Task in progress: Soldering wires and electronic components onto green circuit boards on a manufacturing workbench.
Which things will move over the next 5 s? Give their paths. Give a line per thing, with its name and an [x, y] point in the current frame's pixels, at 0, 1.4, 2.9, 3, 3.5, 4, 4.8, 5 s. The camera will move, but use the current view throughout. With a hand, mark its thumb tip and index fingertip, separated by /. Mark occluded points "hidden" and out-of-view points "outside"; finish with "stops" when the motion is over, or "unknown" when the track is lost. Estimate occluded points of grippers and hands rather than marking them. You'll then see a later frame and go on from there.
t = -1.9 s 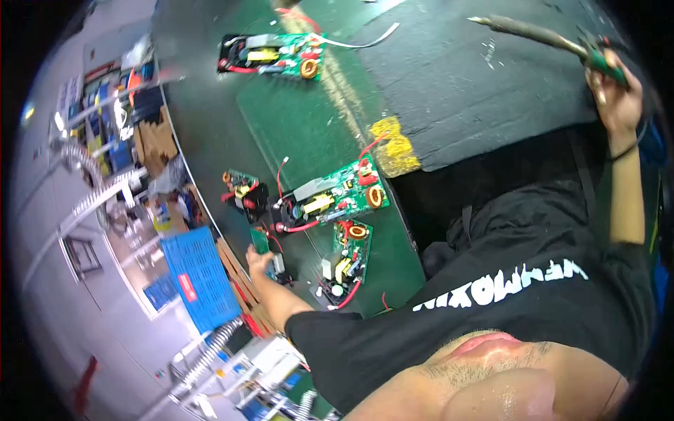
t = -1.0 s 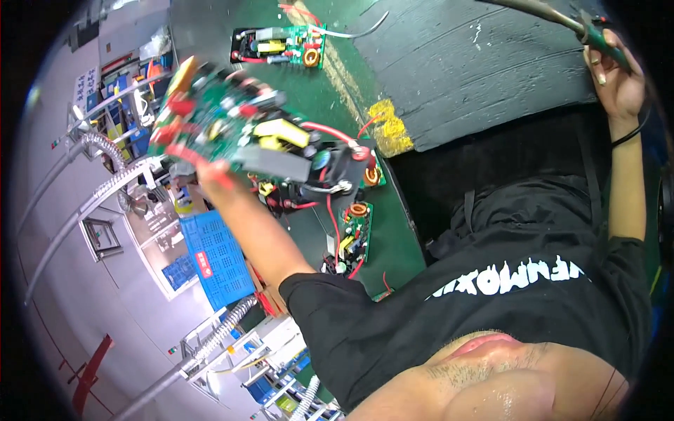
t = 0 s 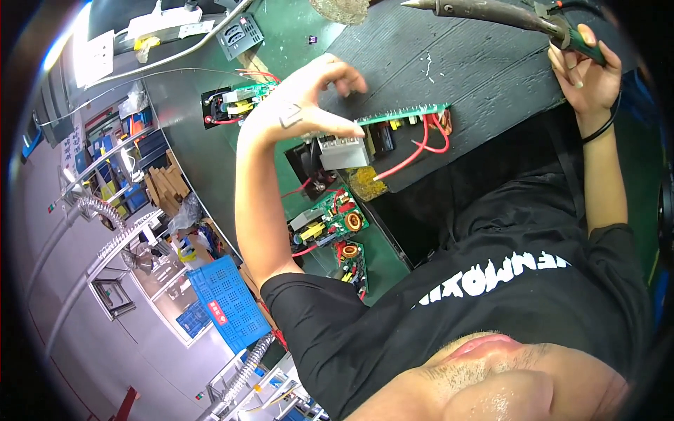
green-handled soldering iron: [516, 16] [534, 6] [501, 21] [501, 22] [501, 2] [511, 3] [505, 7] [508, 12]
green circuit board with fan and red wires: [374, 137] [373, 113] [365, 106] [363, 103] [356, 110] stops
black plastic socket panel: [239, 36] [239, 36] [239, 36] [239, 36] [239, 36] [239, 36] [243, 25] [252, 24]
left hand: [359, 133]/[363, 89] [353, 109]/[338, 94] [347, 132]/[323, 89] [341, 142]/[322, 105] [578, 220]/[588, 226] [529, 337]/[549, 322] [265, 24]/[225, 42] [273, 30]/[229, 39]
right hand: [600, 45]/[589, 47] [607, 48]/[590, 39] [597, 43]/[568, 38] [597, 43]/[567, 38] [597, 38]/[572, 24] [600, 37]/[571, 21] [603, 42]/[577, 33] [604, 43]/[578, 37]

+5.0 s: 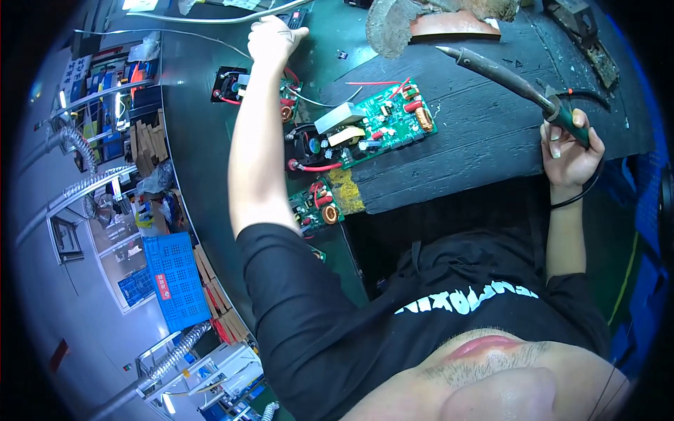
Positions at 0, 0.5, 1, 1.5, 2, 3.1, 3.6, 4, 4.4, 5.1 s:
green-handled soldering iron: [521, 86] [522, 86] [598, 94] [609, 101] [605, 97] [590, 102] [591, 110] [582, 123] [569, 123] [565, 119]
black plastic socket panel: [293, 18] [311, 91] [464, 85] [495, 31] [501, 49] stops
long silver solder wire: [234, 47] [234, 47] [234, 47] [234, 47] [234, 47] [276, 63] [399, 26] [408, 16] [412, 18] [414, 22]
left hand: [308, 31]/[266, 23] [271, 92]/[298, 70] [447, 77]/[448, 64] [474, 17]/[476, 7] [459, 22]/outside [321, 95]/[321, 85] [469, 91]/[480, 82] [483, 76]/[483, 69] stops
right hand: [597, 131]/[575, 121] [599, 134]/[578, 122] [636, 183]/[628, 165] [642, 191]/[634, 167] [641, 189]/[633, 166] [640, 185]/[629, 154] [643, 191]/[631, 159] [640, 199]/[627, 182] [635, 190]/[618, 177] [632, 179]/[614, 169]

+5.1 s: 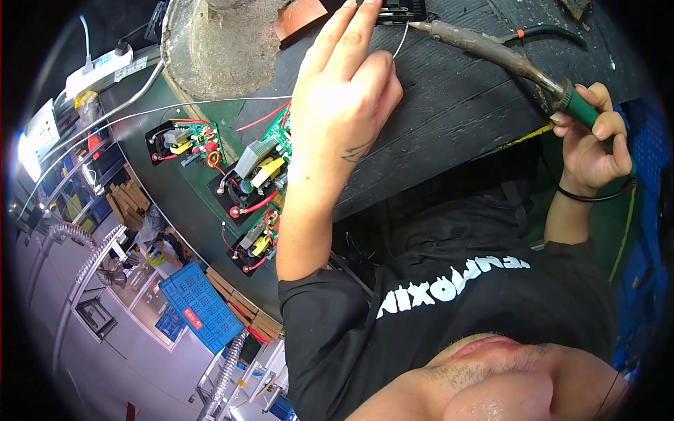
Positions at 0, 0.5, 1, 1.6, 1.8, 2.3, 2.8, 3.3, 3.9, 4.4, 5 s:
green-handled soldering iron: [524, 66] [524, 67] [526, 64] [541, 66] [543, 63] [536, 62] [529, 63] [528, 63] [533, 60] [546, 51] [577, 49]
long silver solder wire: [211, 101] [210, 102] [209, 104] [213, 105] [214, 105] [215, 106] [215, 107] [215, 108] [211, 112] [195, 120] [133, 234]
left hand: [384, 59]/[383, 52] [378, 67]/[377, 59] [380, 67]/[379, 58] [380, 70]/[378, 59] [382, 70]/[382, 57] [380, 64]/[380, 50] [379, 65]/[379, 51] [380, 66]/[377, 53] [377, 71]/[376, 57] [373, 66]/[369, 55] [195, 187]/[194, 174]
right hand: [626, 142]/[600, 132] [625, 141]/[600, 132] [626, 139]/[602, 130] [636, 138]/[618, 139] [638, 140]/[620, 140] [635, 138]/[617, 138] [633, 136]/[613, 137] [632, 134]/[612, 136] [633, 133]/[616, 137] [640, 138]/[625, 139] [646, 141]/[636, 138]

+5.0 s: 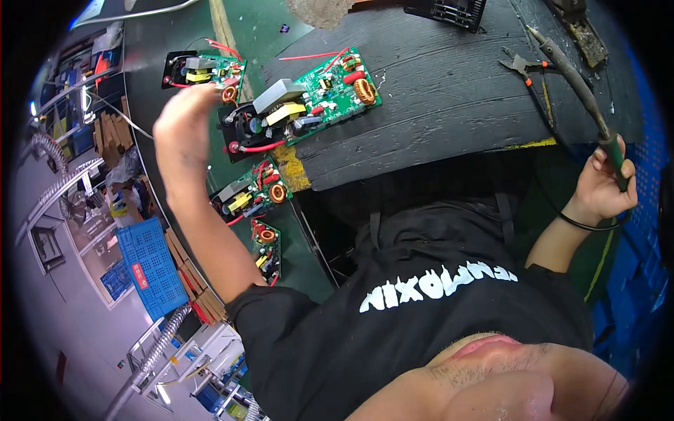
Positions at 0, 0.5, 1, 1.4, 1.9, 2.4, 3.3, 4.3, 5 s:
green-handled soldering iron: [588, 97] [609, 102] [617, 107] [612, 99] [609, 89] [604, 83] [597, 77] [598, 89] [593, 81]
green circuit board with fan and red wires: [300, 108] [300, 108] [300, 108] [300, 108] [300, 108] [300, 108] [301, 129] [309, 128] [309, 128]
black plastic socket panel: [447, 11] [466, 6] [420, 28] [358, 43] [349, 43] [335, 61] [335, 61] [335, 63] [348, 76]
long silver solder wire: [126, 119] [188, 102] stops
left hand: [211, 101]/[215, 88] [423, 14]/outside [384, 9]/[388, 4] [327, 39]/[332, 17] [313, 29]/[316, 12] [288, 47]/[297, 10] [290, 109]/[284, 91] [300, 46]/[317, 26] [316, 31]/[319, 21]
right hand: [633, 179]/[625, 174] [643, 198]/[636, 189] [645, 214]/[640, 202] [648, 206]/[642, 194] [651, 202]/[644, 187] [652, 194]/[644, 178] [652, 183]/[642, 169] [648, 192]/[639, 179] [649, 189]/[638, 175]

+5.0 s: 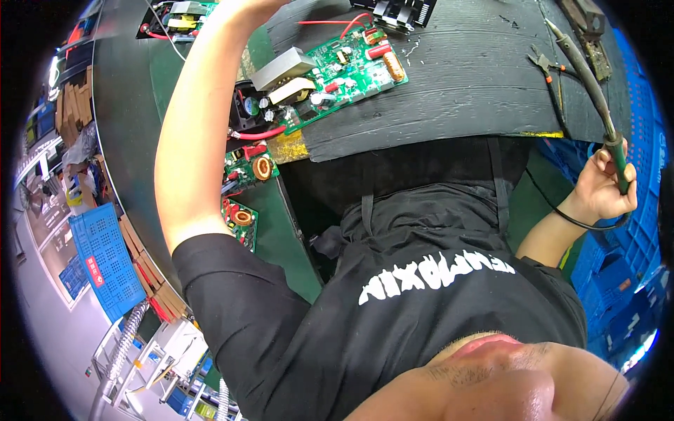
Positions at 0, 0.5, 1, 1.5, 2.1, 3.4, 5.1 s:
green-handled soldering iron: [595, 91] [592, 90] [587, 84] [578, 94] [580, 92] [533, 96] [502, 84]
left hand: outside outside [342, 56]/[337, 44] [373, 74]/[375, 59] [347, 39]/[357, 28] [395, 50]/[399, 39] unknown
right hand: [636, 188]/[628, 176] [635, 186]/[627, 173] [633, 180]/[626, 168] [627, 176]/[621, 173] [628, 178]/[621, 173] [606, 159]/[591, 159] [586, 130]/[568, 131]

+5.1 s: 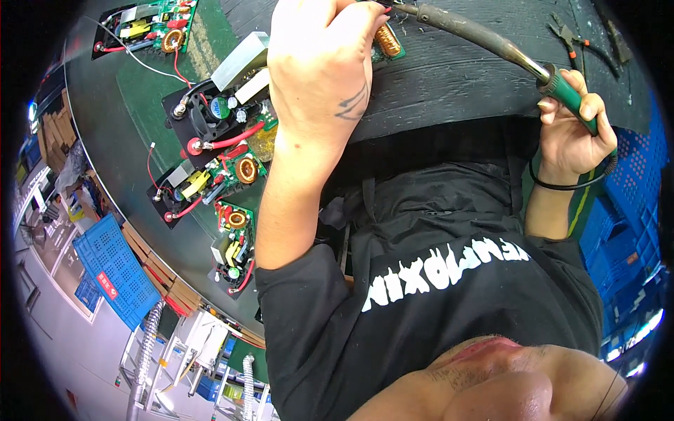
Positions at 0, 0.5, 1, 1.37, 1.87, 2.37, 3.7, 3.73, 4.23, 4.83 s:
green-handled soldering iron: [511, 53] [514, 55] [512, 53] [530, 62] [515, 53] [512, 52] [534, 58] [534, 58] [542, 57] [545, 57]
right hand: [608, 117]/[589, 117] [610, 120]/[590, 120] [609, 119]/[590, 117] [616, 128]/[599, 128] [609, 117]/[589, 116] [608, 113]/[588, 113] [616, 121]/[601, 124] [617, 122]/[601, 124] [621, 127]/[607, 129] [622, 127]/[608, 128]

